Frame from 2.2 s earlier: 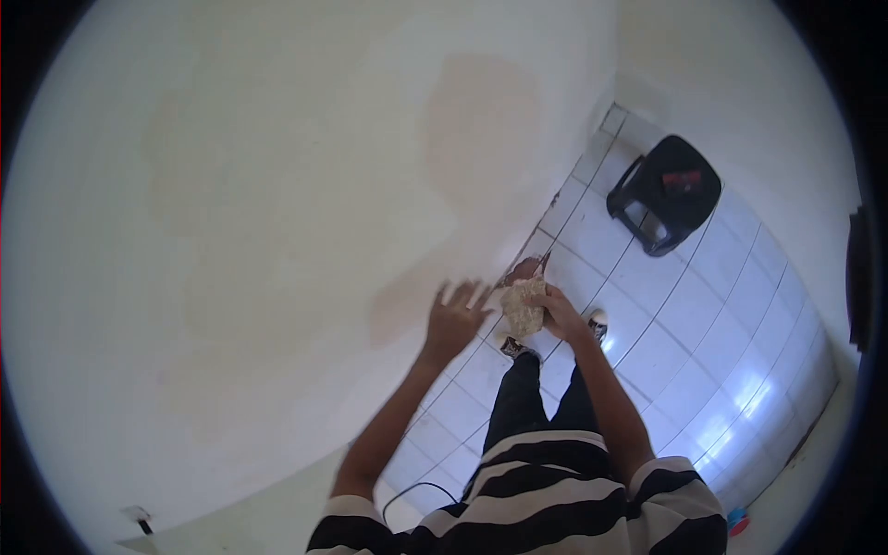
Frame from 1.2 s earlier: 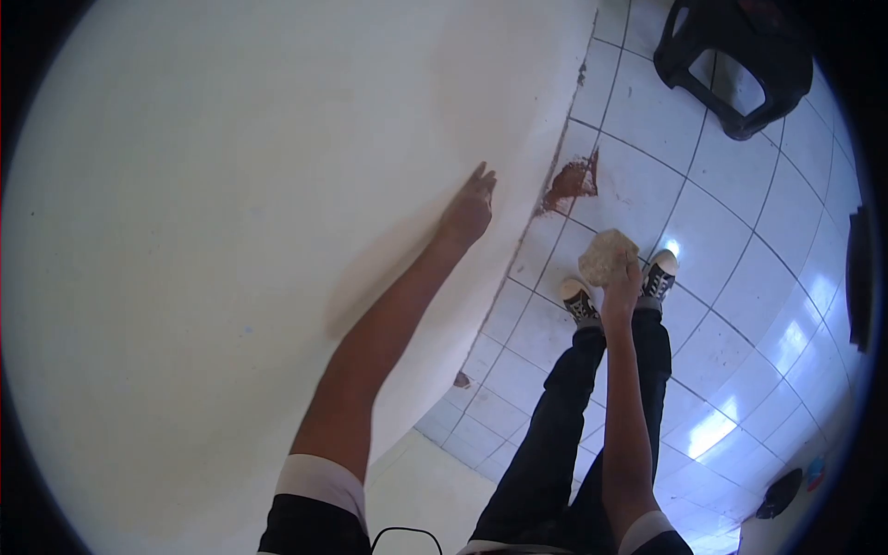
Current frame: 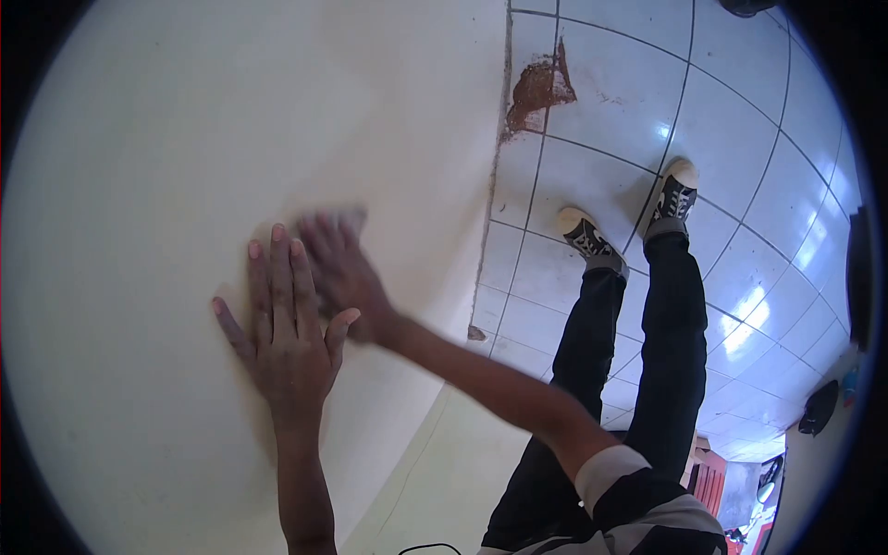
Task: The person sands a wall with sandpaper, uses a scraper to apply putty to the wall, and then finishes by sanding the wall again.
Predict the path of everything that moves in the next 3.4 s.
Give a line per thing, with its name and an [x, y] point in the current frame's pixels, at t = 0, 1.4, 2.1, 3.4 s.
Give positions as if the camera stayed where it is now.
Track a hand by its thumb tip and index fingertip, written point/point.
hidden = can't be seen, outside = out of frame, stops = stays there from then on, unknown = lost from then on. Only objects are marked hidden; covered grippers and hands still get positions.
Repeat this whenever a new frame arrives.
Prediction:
beige sandpaper piece: [337, 225] [312, 255] [364, 353] [345, 203]
left hand: [353, 302]/[292, 242] [331, 405]/[296, 330] [351, 357]/[352, 315] [355, 389]/[292, 256]
right hand: [303, 294]/[292, 236] [297, 271]/[313, 204] [343, 367]/[360, 327] [315, 288]/[292, 233]

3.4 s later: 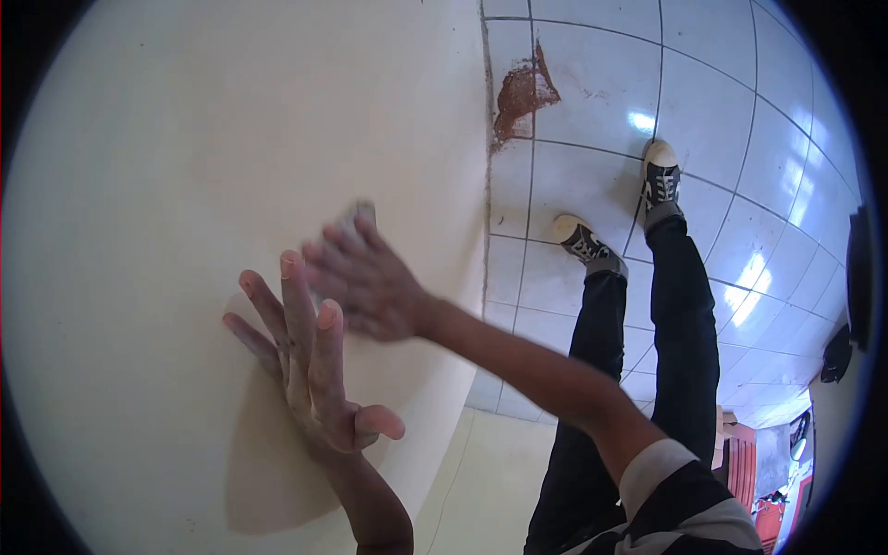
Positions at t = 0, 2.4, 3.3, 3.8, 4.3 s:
beige sandpaper piece: [355, 225] [377, 97] [312, 122] [327, 143] [347, 110]
left hand: [409, 430]/[313, 283] [392, 324]/[327, 244] [385, 298]/[310, 229] [390, 293]/[314, 223] [408, 295]/[340, 220]
right hand: [331, 323]/[301, 263] [363, 115]/[387, 68] [296, 180]/[294, 116] [320, 197]/[315, 131] [321, 171]/[326, 105]

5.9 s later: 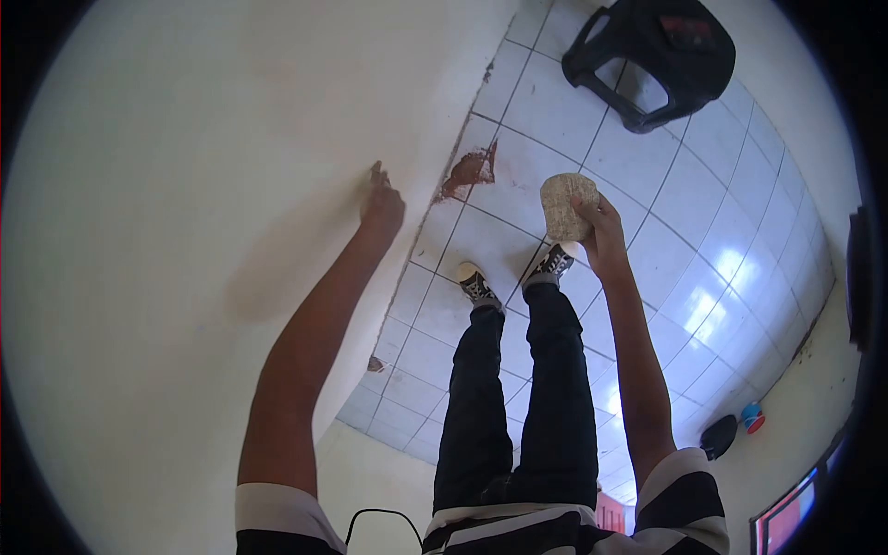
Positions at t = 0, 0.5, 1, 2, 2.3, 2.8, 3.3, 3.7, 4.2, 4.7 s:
beige sandpaper piece: [568, 207] [577, 436] hidden outside outside [504, 334] [492, 183] [511, 228] [484, 190] [497, 195]
left hand: [392, 212]/[386, 196] [482, 478]/[464, 319] unknown
right hand: [579, 196]/[570, 188] outside/[646, 342] unknown

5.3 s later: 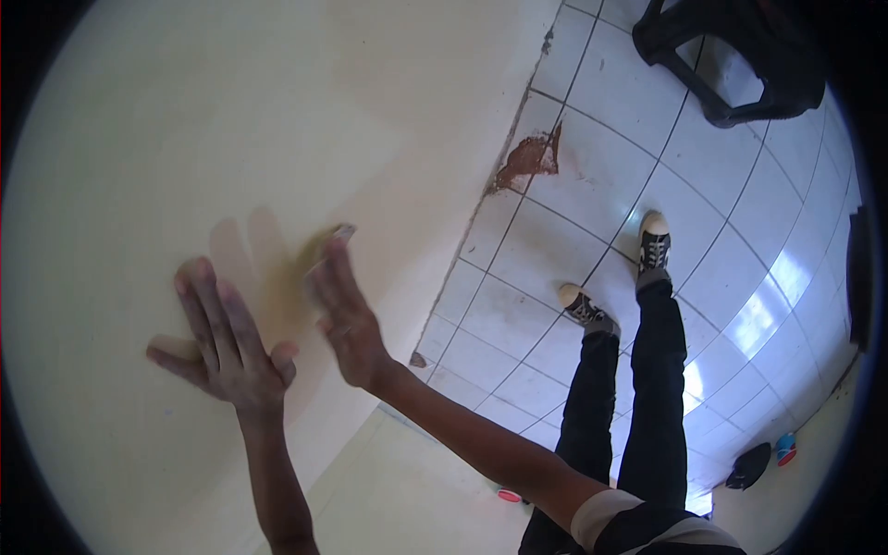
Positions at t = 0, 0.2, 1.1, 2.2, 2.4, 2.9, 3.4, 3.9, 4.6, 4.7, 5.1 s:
beige sandpaper piece: [330, 250] [412, 129] [297, 354] [293, 325] [260, 226] [303, 340] [219, 204] [246, 76] [236, 183] [265, 320] [262, 310]
left hand: [292, 333]/[215, 261] [306, 299]/[243, 237] [247, 388]/[233, 357] [294, 414]/[268, 379] [290, 397]/[268, 368] [292, 403]/[274, 380] [298, 414]/[269, 383] [294, 397]/[260, 366] [291, 400]/[254, 361] [289, 399]/[251, 360] [295, 390]/[250, 352]
right hand: [320, 318]/[317, 258] [423, 140]/[414, 113] [279, 387]/[261, 351] [280, 328]/[266, 299] [262, 262]/[244, 210] [297, 348]/[286, 314] [233, 241]/[219, 188] [222, 80]/outside [236, 242]/[241, 180] [256, 334]/[253, 297] [268, 42]/outside

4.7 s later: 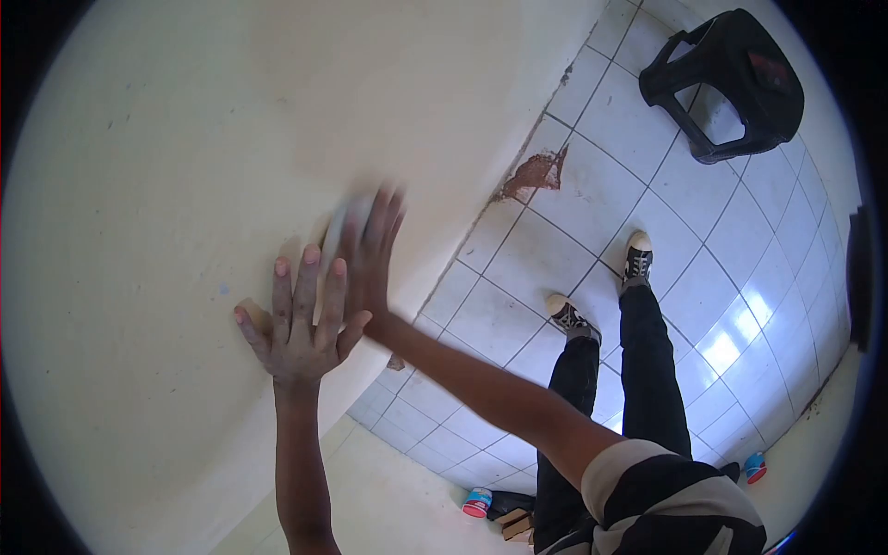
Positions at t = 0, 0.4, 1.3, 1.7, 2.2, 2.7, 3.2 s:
beige sandpaper piece: [347, 226] [351, 213] [361, 184] hidden hidden hidden [395, 51]
left hand: [362, 309]/[335, 255] [368, 301]/[338, 246] [366, 305]/[328, 252] [368, 304]/[324, 250] [372, 310]/[329, 254] [378, 318]/[326, 259] [372, 319]/[321, 264]
right hand: [326, 245]/[348, 197] outside [343, 204]/[372, 147] [438, 1]/outside outside [392, 71]/[456, 4] [400, 114]/[413, 55]

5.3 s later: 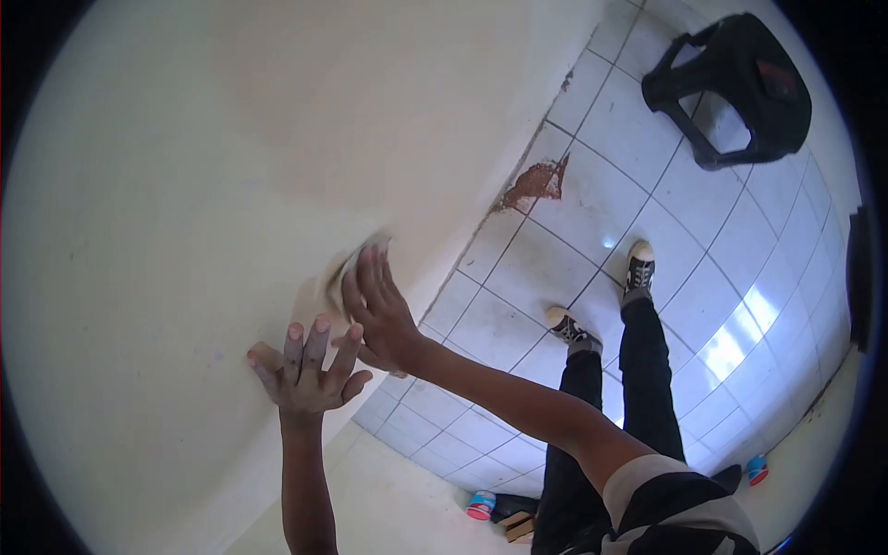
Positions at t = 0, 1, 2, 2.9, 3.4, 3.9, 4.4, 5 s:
beige sandpaper piece: [355, 269] [428, 77] [508, 31] [357, 252] [395, 205] [403, 111] [476, 122] [513, 130]
left hand: [368, 371]/[358, 324] [384, 365]/[361, 313] [377, 346]/[355, 300] [345, 320]/[340, 274] [384, 222]/[363, 158] [411, 251]/[388, 193] [427, 229]/[404, 164] [474, 213]/[457, 174]
right hand: [332, 304]/[355, 233] [385, 132]/[428, 81] [531, 6]/outside [355, 272]/[345, 226] [383, 224]/[407, 165] [383, 150]/[402, 93] [477, 20]/outside [489, 150]/[506, 134]

